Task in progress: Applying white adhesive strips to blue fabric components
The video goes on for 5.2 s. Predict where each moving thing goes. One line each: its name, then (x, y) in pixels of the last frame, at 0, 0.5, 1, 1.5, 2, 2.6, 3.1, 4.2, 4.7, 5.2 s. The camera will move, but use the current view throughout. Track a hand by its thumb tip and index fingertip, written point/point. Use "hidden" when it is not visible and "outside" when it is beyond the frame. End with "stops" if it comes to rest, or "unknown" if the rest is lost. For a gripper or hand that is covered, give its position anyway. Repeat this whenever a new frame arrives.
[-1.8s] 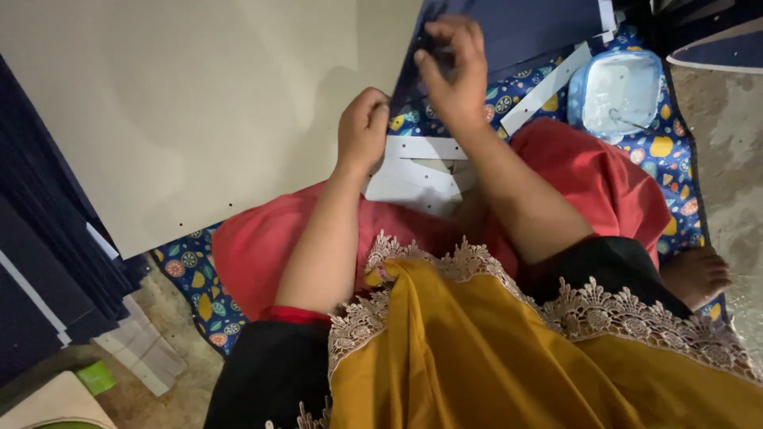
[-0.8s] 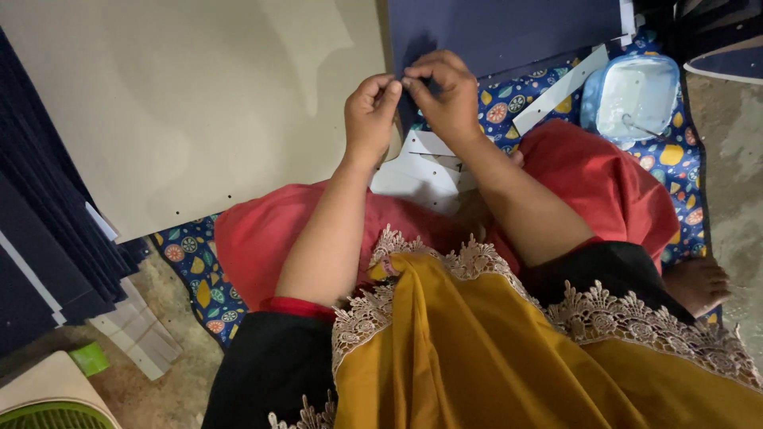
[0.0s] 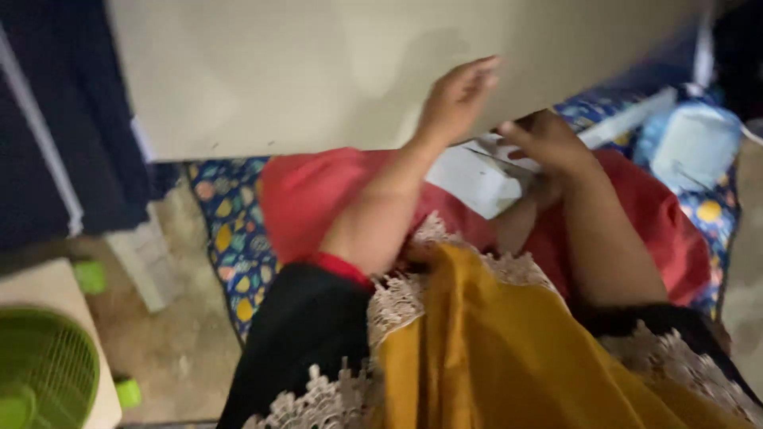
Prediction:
large beige sheet with navy backing: (370, 66) (404, 38) (417, 33) (371, 18) (356, 18) outside stops
white strip with two holes: (626, 119) (626, 119) (626, 119) (626, 119) (626, 119) (626, 119) (648, 117) (519, 43) (525, 38) (525, 38)
white strip with two holes: (493, 145) (493, 145) (493, 145) (493, 145) (493, 145) (502, 147) (507, 64) (482, 35) (489, 24) (489, 24)
thin glue brush: (690, 177) (690, 177) (690, 177) (690, 177) (690, 177) (690, 177) (690, 177) (690, 177) (690, 177) (716, 156)
left hand: (491, 80)/(499, 61) (488, 77)/(478, 49) (481, 94)/(482, 61) (470, 100)/(455, 73) (463, 106)/(449, 76) (462, 143)/(476, 124) (473, 92)/(460, 84) (456, 89)/(455, 59) (467, 91)/(478, 67) (488, 129)/(508, 98)
right hand: (498, 126)/(497, 121) (519, 77)/(516, 78) (549, 68)/(542, 67) (580, 70)/(577, 77) (564, 72)/(587, 80) (633, 117)/(636, 112) (568, 134)/(590, 121) (499, 103)/(507, 92) (691, 192)/(729, 181) (728, 156)/(729, 147)

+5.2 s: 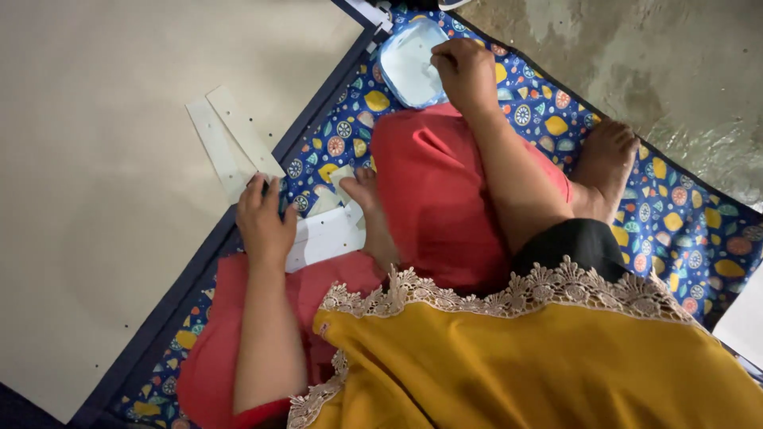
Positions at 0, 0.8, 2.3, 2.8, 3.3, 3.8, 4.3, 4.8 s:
white strip with two holes: (246, 132) (246, 132) (244, 140) (247, 139) (247, 138) (250, 144) (233, 150) (233, 150)
white strip with two holes: (216, 145) (216, 145) (216, 145) (216, 145) (216, 145) (216, 145) (212, 148) (202, 158)
thin glue brush: (432, 64) (412, 73) (226, 125) (229, 114) (241, 119) (217, 147) (178, 145) (200, 132)
left hand: (291, 205)/(276, 179) (296, 202)/(270, 175) (284, 196)/(253, 178) (290, 198)/(260, 176) (291, 197)/(260, 177) (277, 198)/(254, 181) (277, 192)/(263, 179) (264, 188)/(259, 185)
right hand: (437, 57)/(432, 51) (427, 59)/(427, 59) (238, 106)/(232, 107) (243, 93)/(240, 94) (248, 95)/(245, 94) (226, 121)/(227, 120) (189, 120)/(186, 127) (209, 110)/(203, 111)

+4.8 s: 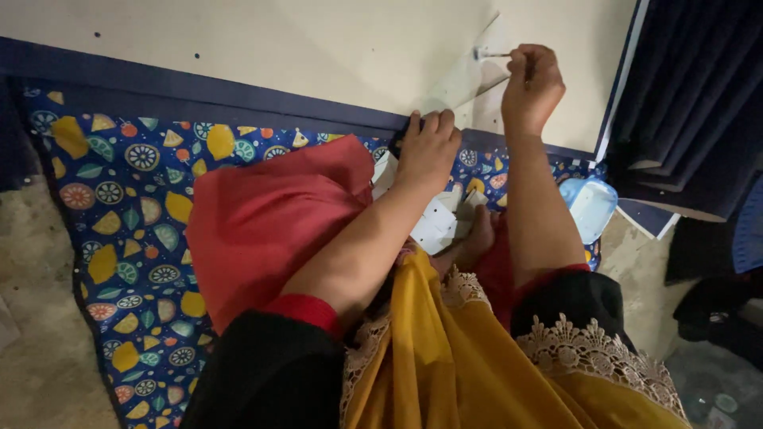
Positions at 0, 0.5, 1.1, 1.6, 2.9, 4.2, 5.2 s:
white strip with two holes: (486, 98) (486, 98) (486, 98) (490, 103) (501, 114) (561, 107) (481, 95)
white strip with two holes: (471, 68) (472, 70) (417, 37) stops
white strip with two holes: hidden hidden hidden hidden hidden (477, 80) (442, 202)
thin glue brush: (496, 55) (487, 72) (576, 124) (587, 228) stops
left hand: (450, 139)/(452, 133) (448, 143)/(453, 134) (456, 135)/(456, 134) (433, 122)/(440, 113) (498, 129)/(490, 99) (496, 165)/(503, 141) (422, 111)/(417, 76)
right hand: (520, 56)/(520, 51) (505, 80)/(498, 75) (605, 129)/(614, 126) (606, 233)/(613, 224) (522, 147)/(535, 145) (560, 137)/(556, 132) (527, 112)/(521, 100)

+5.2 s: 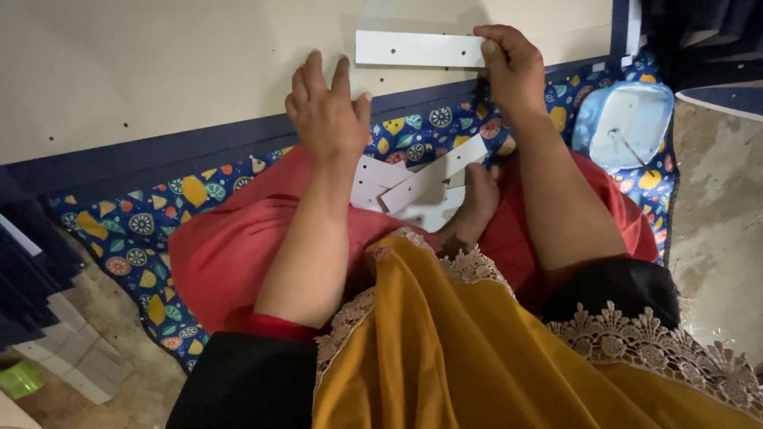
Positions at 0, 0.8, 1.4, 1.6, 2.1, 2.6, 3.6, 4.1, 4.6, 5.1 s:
white strip with two holes: (422, 49) (417, 73) stops
left hand: (365, 94)/(342, 60) (361, 94)/(363, 71) (362, 94)/(363, 67) (363, 94)/(364, 67) (361, 93)/(369, 78) (359, 94)/(368, 76) (379, 123)/(386, 75) (388, 113)/(390, 76) (387, 113)/(387, 74) (402, 154)/(388, 74)
right hand: (488, 44)/(476, 33) (473, 53)/(460, 43) (473, 53)/(462, 43) (474, 54)/(464, 41) (465, 58)/(470, 41) (463, 60)/(470, 50) (461, 78)/(449, 66) (402, 104)/(394, 74) (397, 96)/(403, 65) (482, 83)/(465, 67)

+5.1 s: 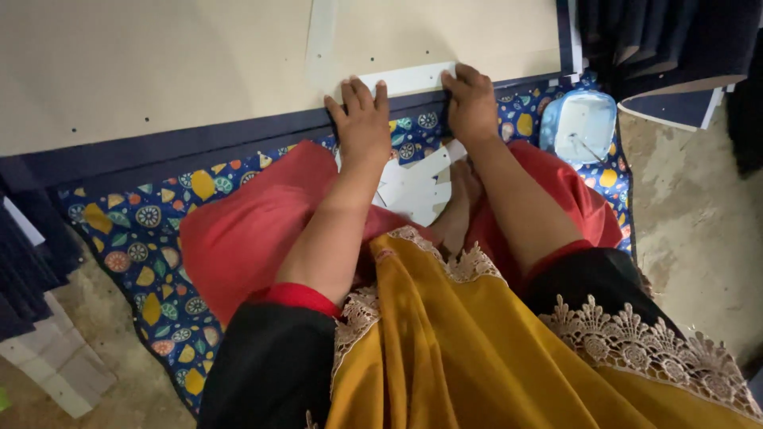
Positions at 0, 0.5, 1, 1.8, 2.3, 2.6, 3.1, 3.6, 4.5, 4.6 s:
large beige sheet with navy backing: (262, 57) (262, 57) (262, 57) (262, 57) (262, 57) (265, 53) (248, 1) outside (218, 5) (218, 5)
white strip with two holes: (404, 81) (406, 82) (407, 81) (401, 81) (398, 83) (397, 83) (401, 51) (444, 31) stops
white strip with two holes: (321, 36) (321, 36) (321, 36) (321, 36) (321, 36) (321, 36) (321, 36) (321, 36) (326, 39) (335, 44)
left hand: (392, 155)/(381, 82) (388, 141)/(380, 83) (381, 121)/(380, 83) (394, 153)/(391, 87) (396, 154)/(389, 86) (391, 149)/(389, 87) (392, 103)/(385, 67) (406, 89)/(406, 72) (425, 67)/(427, 48) (428, 67)/(430, 45)
right hand: (459, 90)/(445, 77) (462, 103)/(445, 77) (466, 101)/(447, 79) (424, 104)/(416, 77) (421, 112)/(408, 80) (419, 122)/(407, 78) (445, 45)/(456, 24) (403, 18)/outside (348, 62)/(350, 54) (340, 60)/(342, 53)

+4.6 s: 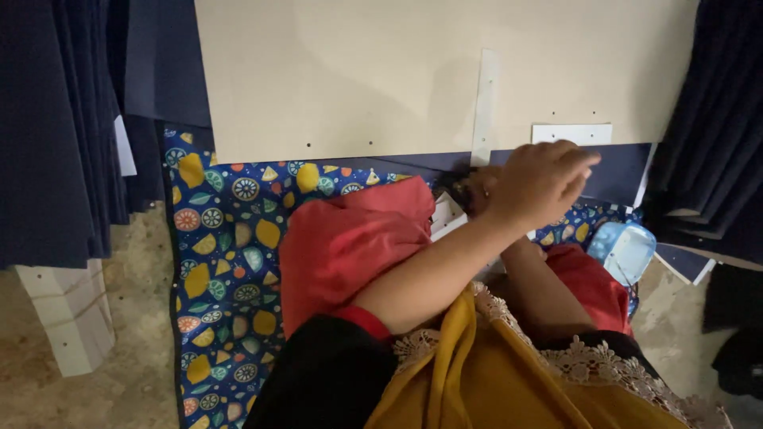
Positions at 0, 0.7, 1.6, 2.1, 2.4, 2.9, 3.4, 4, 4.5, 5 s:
white strip with two holes: (485, 107) (535, 113) (672, 330) (663, 362) (646, 372) (638, 376) (638, 370) (633, 366) (640, 371) (638, 374)
thin glue brush: (622, 274) (622, 274) (616, 258) (613, 249) hidden hidden hidden hidden (628, 266) hidden
left hand: (586, 172)/(594, 156) (524, 112)/(531, 91) (596, 266)/(601, 242) (604, 323)/(597, 297) (592, 325)/(594, 306) (584, 329)/(581, 310) (576, 327)/(574, 308) (571, 322)/(571, 302) stops
right hand: (464, 115)/(467, 110) (504, 161)/(503, 153) (644, 279)/(648, 270) (609, 257)/(616, 277) (617, 253)/(627, 265) (620, 242)/(622, 244) (609, 241)/(619, 252) (614, 242)/(616, 252) (642, 276)/(638, 271) (656, 290)/(655, 292)

